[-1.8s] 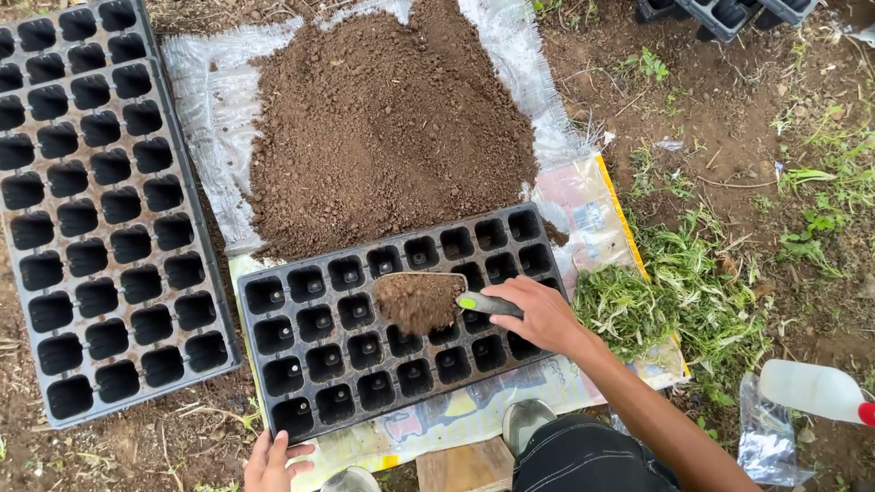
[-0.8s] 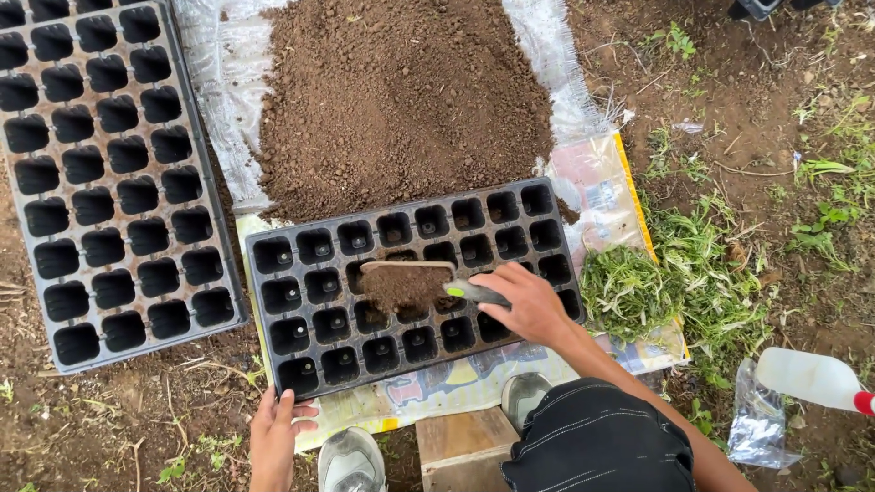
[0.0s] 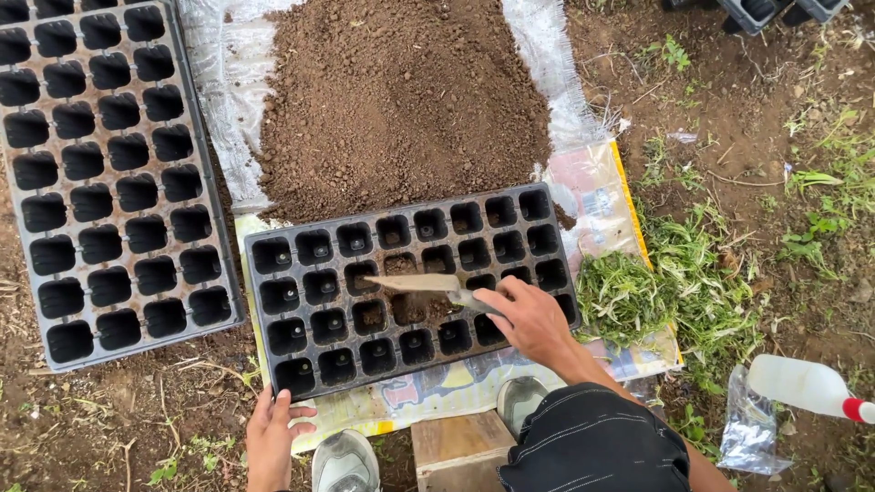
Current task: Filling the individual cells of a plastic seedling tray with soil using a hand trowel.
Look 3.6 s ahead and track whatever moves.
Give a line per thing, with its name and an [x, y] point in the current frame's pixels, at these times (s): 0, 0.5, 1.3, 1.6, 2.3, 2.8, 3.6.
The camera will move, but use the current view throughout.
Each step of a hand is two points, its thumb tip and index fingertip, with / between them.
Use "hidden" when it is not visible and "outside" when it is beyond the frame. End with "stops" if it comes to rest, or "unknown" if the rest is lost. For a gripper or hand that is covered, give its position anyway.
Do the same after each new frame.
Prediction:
hand trowel with grey and green handle: [444, 291] [465, 280] [428, 149] [431, 148] [505, 213] [446, 276] [483, 277]
left hand: [283, 391]/[281, 378] [282, 390]/[260, 390] stops
right hand: [491, 310]/[479, 295] [504, 307]/[498, 280] [436, 170]/[445, 159] [443, 165]/[445, 152] [539, 247]/[530, 222] [497, 300]/[488, 276] [526, 319]/[516, 290]

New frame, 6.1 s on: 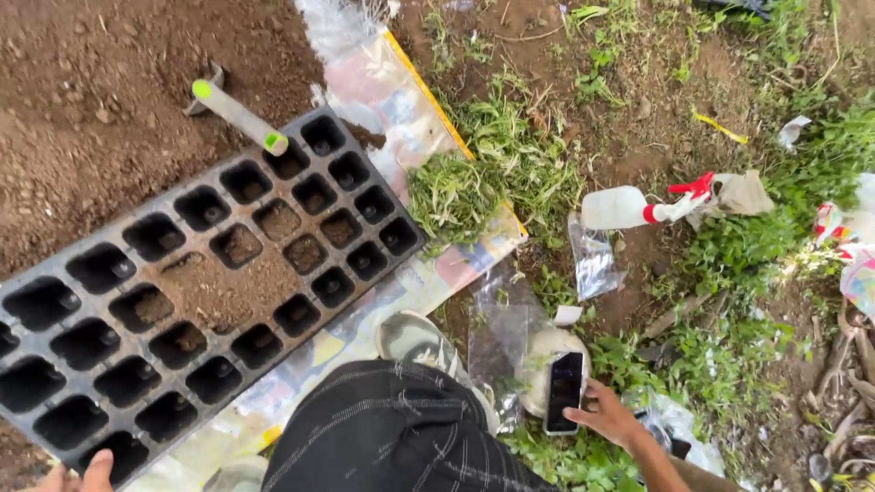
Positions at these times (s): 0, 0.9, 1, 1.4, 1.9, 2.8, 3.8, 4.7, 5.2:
hand trowel with grey and green handle: [219, 101] [219, 101] [219, 101] [219, 101] [219, 101] [219, 101] [167, 84] [192, 125] [177, 304]
left hand: [100, 451]/[63, 460] [112, 458]/[67, 475] [109, 463]/[70, 475] [107, 469]/[67, 480] [105, 474]/[65, 479] [104, 472]/[69, 470] [93, 474]/[75, 481] [84, 473]/[72, 477] [80, 479]/[76, 464]
right hand: [563, 409]/[579, 381] [571, 398]/[577, 384] [566, 407]/[575, 386] [562, 416]/[577, 387] [555, 417]/[577, 386] [584, 371]/[592, 367] [199, 121]/[218, 120] [255, 162]/[253, 141] [258, 285]/[225, 271]

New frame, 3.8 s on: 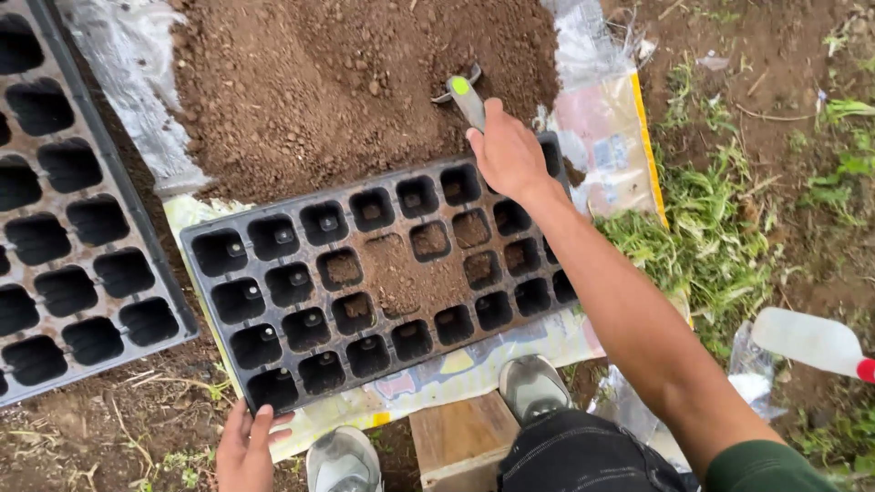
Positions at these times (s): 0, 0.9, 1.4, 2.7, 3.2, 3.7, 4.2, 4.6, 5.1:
hand trowel with grey and green handle: [462, 90] [482, 141] [396, 293] [397, 321] [409, 306] [490, 173] [403, 72] [461, 84] [563, 228]
left hand: [264, 405]/[240, 400] [263, 405]/[243, 397] [264, 412]/[257, 392] [261, 423]/[232, 408] [264, 423]/[245, 400] [265, 405]/[249, 391] [266, 402]/[240, 403] [273, 418]/[236, 407] [285, 430]/[246, 412]
right hand: [471, 131]/[488, 135] [528, 196]/[524, 171] [466, 303]/[448, 280] [455, 341]/[445, 316] [470, 338]/[458, 308] [537, 211]/[526, 187] [424, 100]/[424, 79] [513, 131]/[499, 105] [618, 283]/[602, 242]

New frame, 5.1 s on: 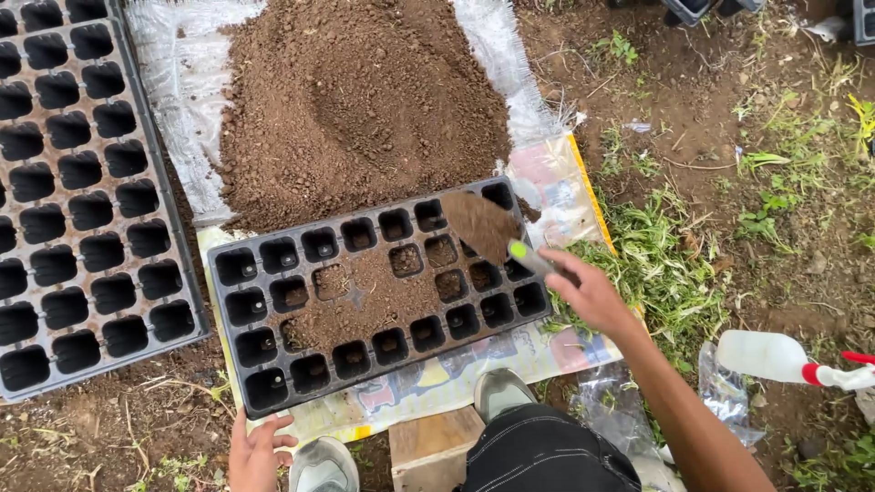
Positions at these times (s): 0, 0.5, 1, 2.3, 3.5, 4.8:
hand trowel with grey and green handle: [506, 242] [477, 265] [507, 258] [455, 285] [353, 153] [478, 277]
right hand: [552, 282]/[539, 252] [521, 298]/[512, 270] [548, 304]/[543, 277] [482, 336]/[481, 308] [371, 169]/[373, 161] [523, 309]/[515, 285]

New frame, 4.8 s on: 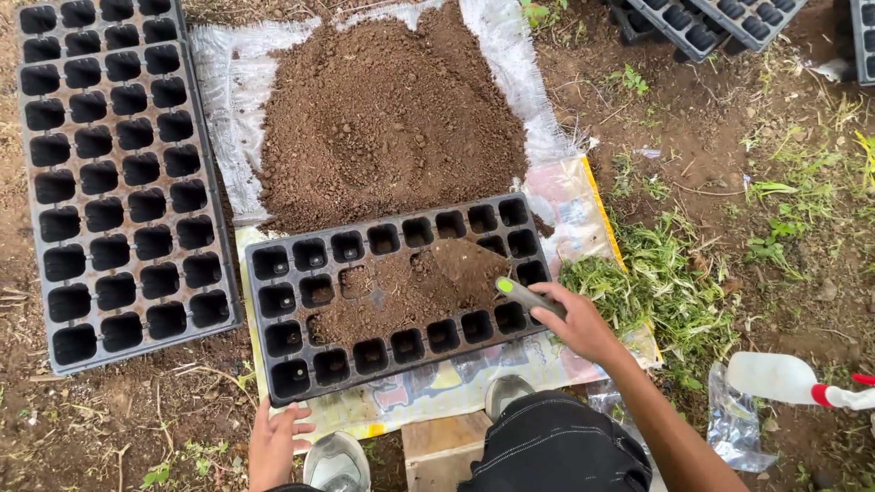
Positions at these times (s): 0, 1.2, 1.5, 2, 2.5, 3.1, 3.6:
hand trowel with grey and green handle: [494, 280] [493, 287] [451, 290] [469, 315] [522, 270] [520, 263] [429, 288]
right hand: [535, 311]/[528, 290] [514, 332]/[515, 311] [483, 335]/[479, 315] [501, 371]/[496, 348] [540, 317]/[538, 297] [537, 310]/[538, 289] [454, 336]/[452, 316]

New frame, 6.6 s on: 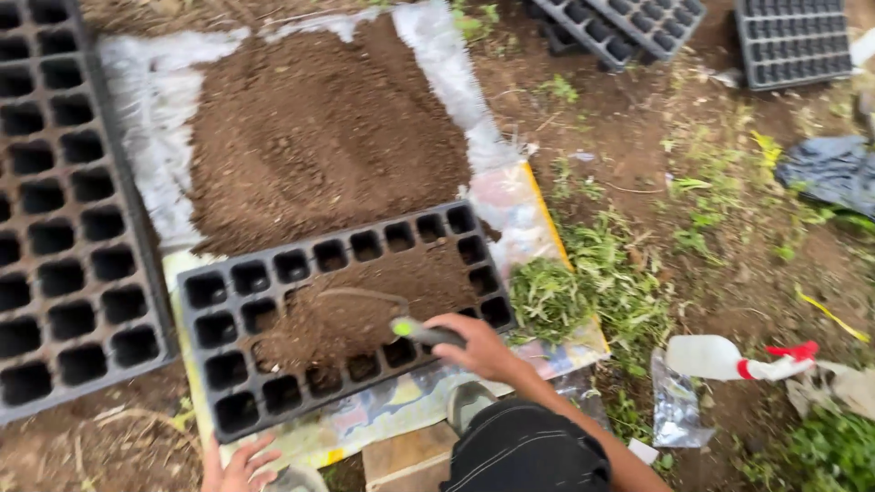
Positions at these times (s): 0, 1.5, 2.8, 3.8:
hand trowel with grey and green handle: [386, 321] [413, 326] [305, 341] [338, 335]
left hand: [236, 450]/[217, 428] [243, 453]/[201, 434] stops
right hand: [436, 347]/[425, 327] [435, 381]/[435, 346] [341, 388]/[336, 354] [371, 383]/[365, 348]

